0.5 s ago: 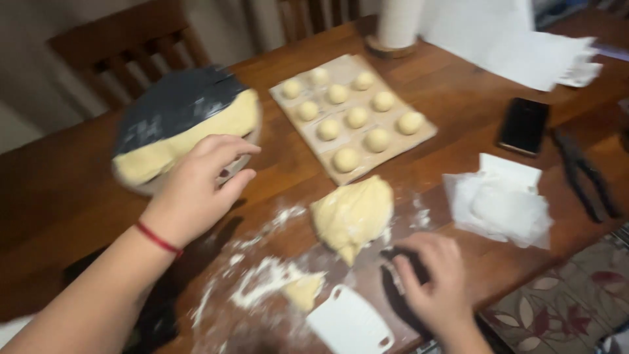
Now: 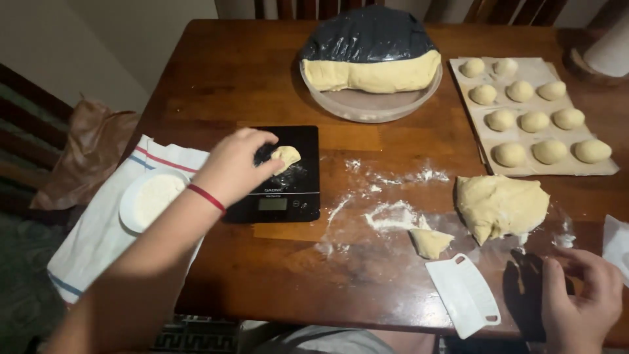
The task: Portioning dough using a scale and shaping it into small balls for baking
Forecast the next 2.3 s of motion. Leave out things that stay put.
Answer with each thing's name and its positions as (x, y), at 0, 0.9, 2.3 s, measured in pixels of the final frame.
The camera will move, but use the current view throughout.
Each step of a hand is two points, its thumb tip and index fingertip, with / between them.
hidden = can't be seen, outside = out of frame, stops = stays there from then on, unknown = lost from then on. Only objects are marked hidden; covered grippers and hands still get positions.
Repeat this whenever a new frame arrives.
small piece of yellow dough: (285, 157) (355, 148) (376, 236)
left hand: (283, 160)/(278, 139) (348, 150)/(352, 141) (367, 241)/(374, 226)
right hand: (553, 264)/(561, 252) (484, 325)/(492, 308) (385, 244)/(388, 240)

